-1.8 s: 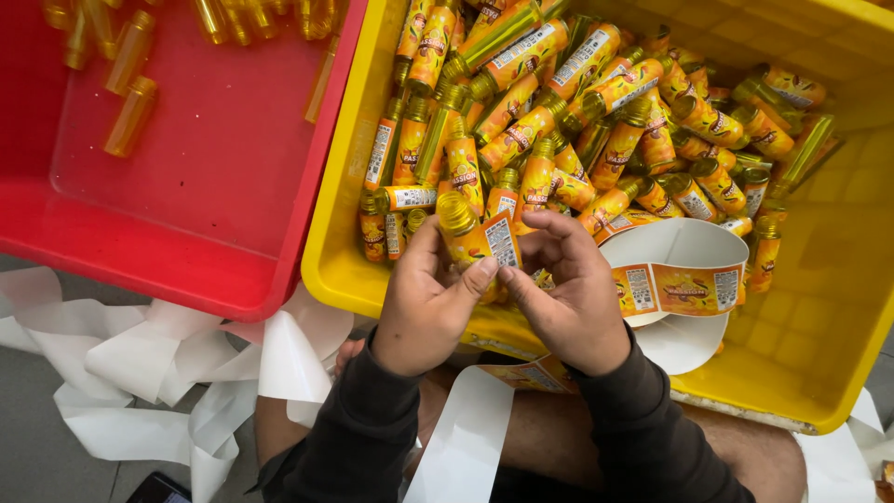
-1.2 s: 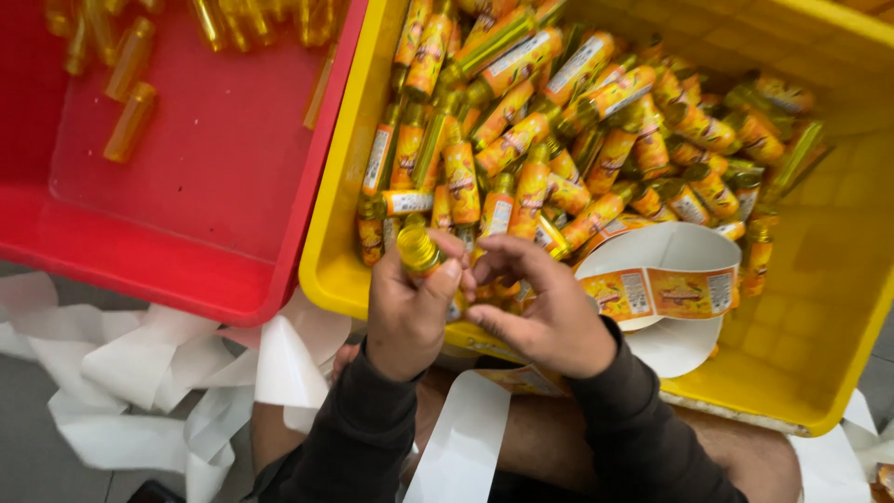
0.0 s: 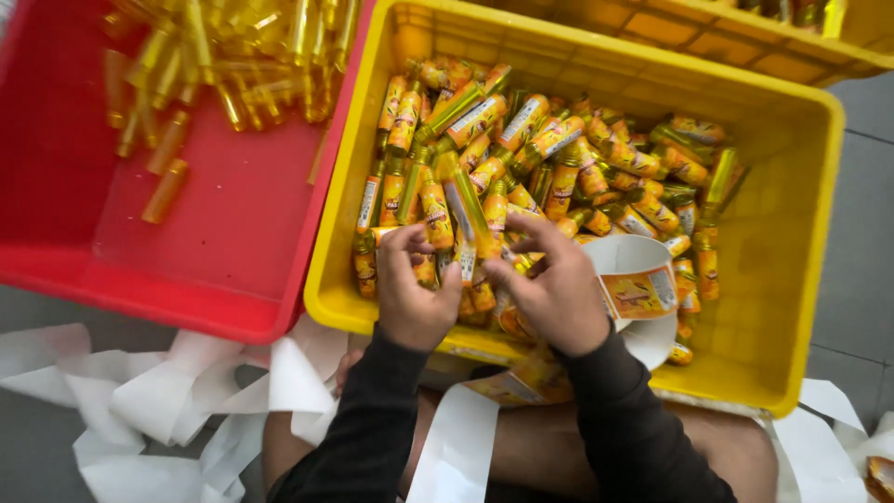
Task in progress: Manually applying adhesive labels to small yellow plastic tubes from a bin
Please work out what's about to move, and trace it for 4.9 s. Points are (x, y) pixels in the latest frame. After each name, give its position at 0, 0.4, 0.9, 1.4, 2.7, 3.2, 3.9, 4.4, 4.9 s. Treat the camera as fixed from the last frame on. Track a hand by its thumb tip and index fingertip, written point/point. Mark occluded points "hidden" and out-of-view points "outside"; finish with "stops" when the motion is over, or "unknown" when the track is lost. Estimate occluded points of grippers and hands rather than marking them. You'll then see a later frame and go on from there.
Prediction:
roll of orange labels with trailing strip: (636, 293) (582, 311) (542, 287) (513, 232) (583, 321) (588, 330) (596, 308) stops
orange adhesive label: hidden hidden hidden hidden outside outside outside outside (362, 422)
left hand: (454, 265)/(420, 226) (450, 281)/(448, 269) (464, 427)/(444, 381) (424, 375)/(416, 353) outside outside outside outside (186, 204)/(158, 179)
right hand: (488, 269)/(508, 224) (643, 366)/(660, 345) (675, 493)/(701, 472) (663, 472)/(672, 458) outside outside outside outside (379, 423)/(369, 402)

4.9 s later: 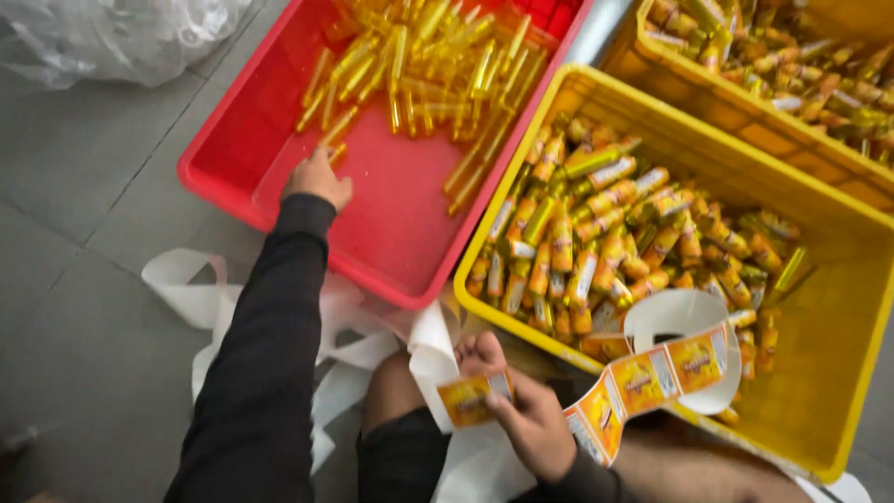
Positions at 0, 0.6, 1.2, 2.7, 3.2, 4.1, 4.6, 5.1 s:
yellow plastic tube: (338, 127) (410, 215) outside outside outside outside outside outside
orange adhesive label: (475, 398) (588, 415) outside outside outside outside outside outside
left hand: (343, 183)/(326, 158) (422, 251)/(410, 246) outside/(671, 495) outside/(697, 432) outside/(705, 439) outside outside outside/(740, 489)
right hand: (494, 401)/(481, 383) (597, 437)/(588, 406) outside outside outside outside outside outside

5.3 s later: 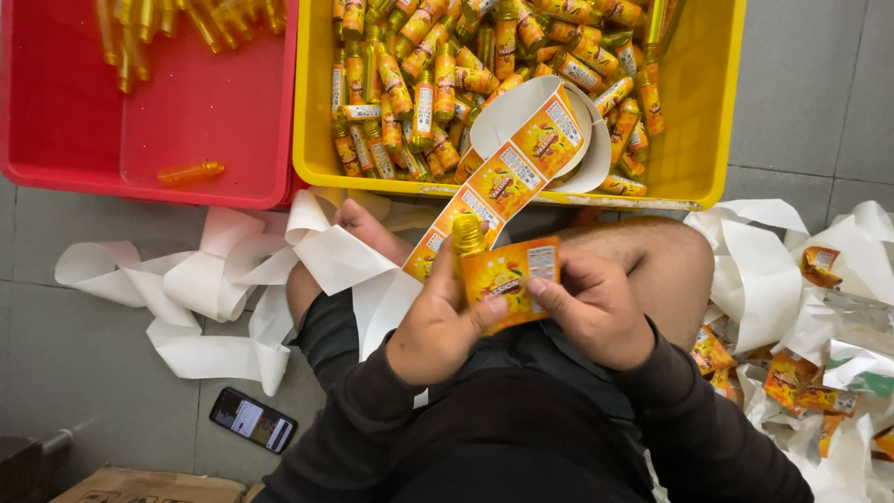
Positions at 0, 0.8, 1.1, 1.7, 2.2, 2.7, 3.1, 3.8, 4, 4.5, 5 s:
yellow plastic tube: (472, 265) (472, 267) (464, 260) (461, 264) (468, 263) (458, 267) (443, 271) (456, 272) (461, 267) (435, 211) (355, 98)
orange adhesive label: (510, 284) (497, 286) (486, 277) (475, 273) (472, 274) (461, 274) (443, 277) (453, 276) (459, 272) (438, 216) (357, 101)
left hand: (497, 306)/(482, 227) (500, 288)/(493, 239) (495, 301)/(483, 237) (491, 293)/(463, 228) (471, 262)/(466, 217) (481, 290)/(466, 226) (466, 285)/(456, 238) (490, 301)/(421, 213) (491, 286)/(433, 215) (401, 251)/(362, 220) (427, 293)/(409, 248)
right hand: (536, 285)/(527, 279) (526, 295)/(524, 292) (518, 300)/(514, 289) (507, 313)/(505, 296) (505, 314)/(504, 292) (511, 310)/(507, 288) (513, 310)/(510, 287) (502, 318)/(498, 287) (480, 340)/(483, 307) (467, 289)/(472, 265) (528, 301)/(533, 277)

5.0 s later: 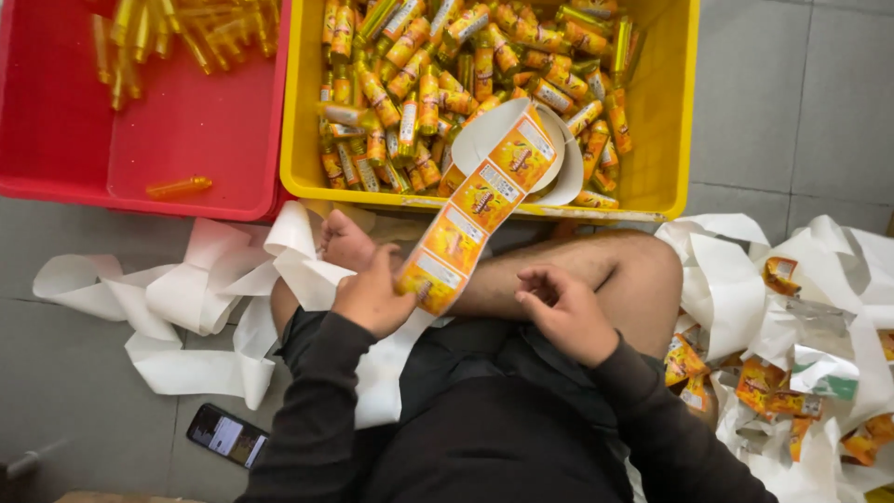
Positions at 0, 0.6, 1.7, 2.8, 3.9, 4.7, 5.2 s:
yellow plastic tube: (179, 187) (179, 187) (179, 187) (154, 182) (265, 121) (435, 173) (435, 176)
roll of orange labels with trailing strip: (514, 156) (517, 170) (482, 158) (516, 149) stops
orange adhesive label: (430, 281) (466, 290) (533, 187) (398, 208) (459, 142) (486, 184) (476, 192)
left hand: (417, 294)/(400, 252) (452, 332)/(461, 274) (377, 300)/(366, 233) (185, 155)/(168, 158) (272, 116)/(256, 86) (425, 182)/(417, 134) (436, 191)/(426, 132)
right hand: (514, 299)/(519, 278) (459, 318)/(458, 290) (558, 186)/(539, 180) (416, 207)/(406, 216) (480, 155)/(463, 146) (493, 172)/(492, 173) (486, 184)/(485, 182)

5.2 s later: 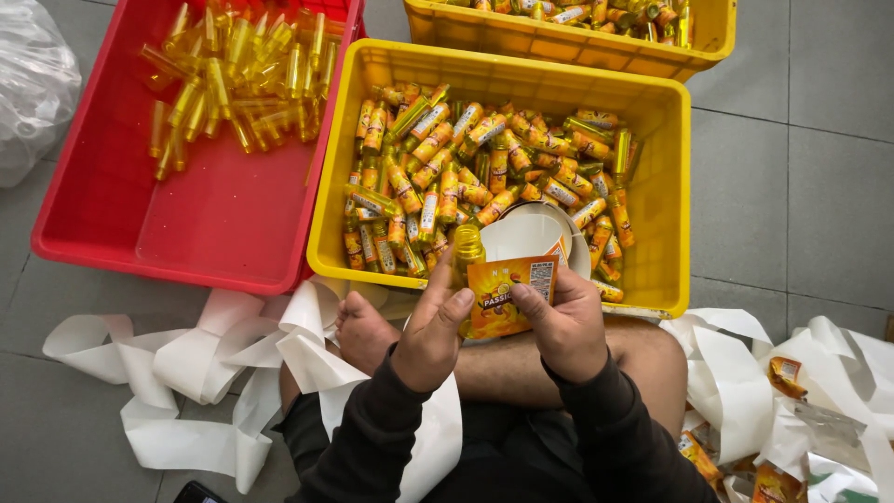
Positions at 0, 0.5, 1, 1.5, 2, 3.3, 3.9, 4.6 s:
yellow plastic tube: (468, 277) (475, 279) (490, 288) (503, 324) (495, 338) (448, 214) (432, 168) (431, 165)
orange adhesive label: (510, 296) (510, 297) (514, 297) (524, 325) (517, 337) (475, 236) (461, 207) (459, 206)
left hand: (469, 292)/(459, 234) (484, 308)/(473, 239) (508, 340)/(490, 247) (492, 324)/(513, 275) (490, 330)/(507, 288) (462, 250)/(443, 190) (451, 218)/(437, 171) (444, 212)/(432, 173)
right hand: (515, 286)/(514, 283) (514, 289)/(513, 285) (520, 299)/(517, 290) (529, 328)/(522, 314) (528, 338)/(520, 321) (490, 229)/(491, 228) (479, 205)/(475, 203) (475, 213)/(472, 207)

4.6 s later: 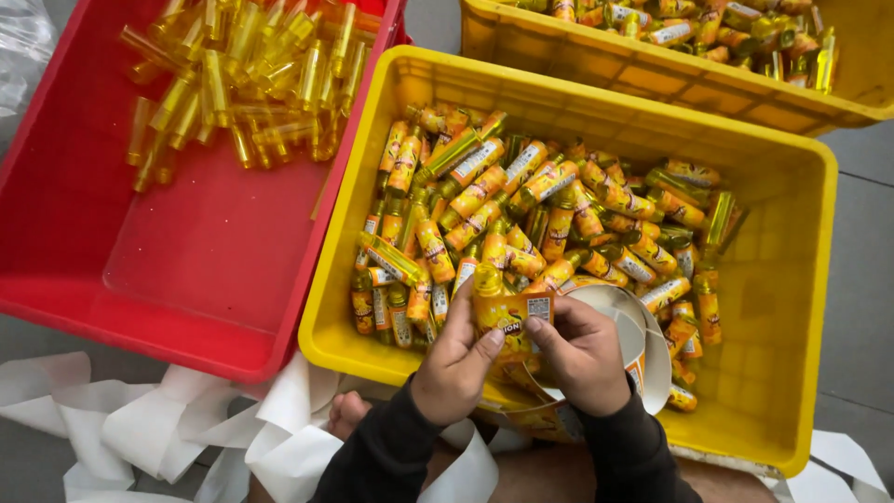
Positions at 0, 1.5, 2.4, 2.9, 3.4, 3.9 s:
left hand: (497, 340)/(483, 273) (500, 337)/(500, 292) (504, 345)/(493, 281) (508, 346)/(496, 279) (501, 339)/(496, 290) (501, 348)/(490, 282)

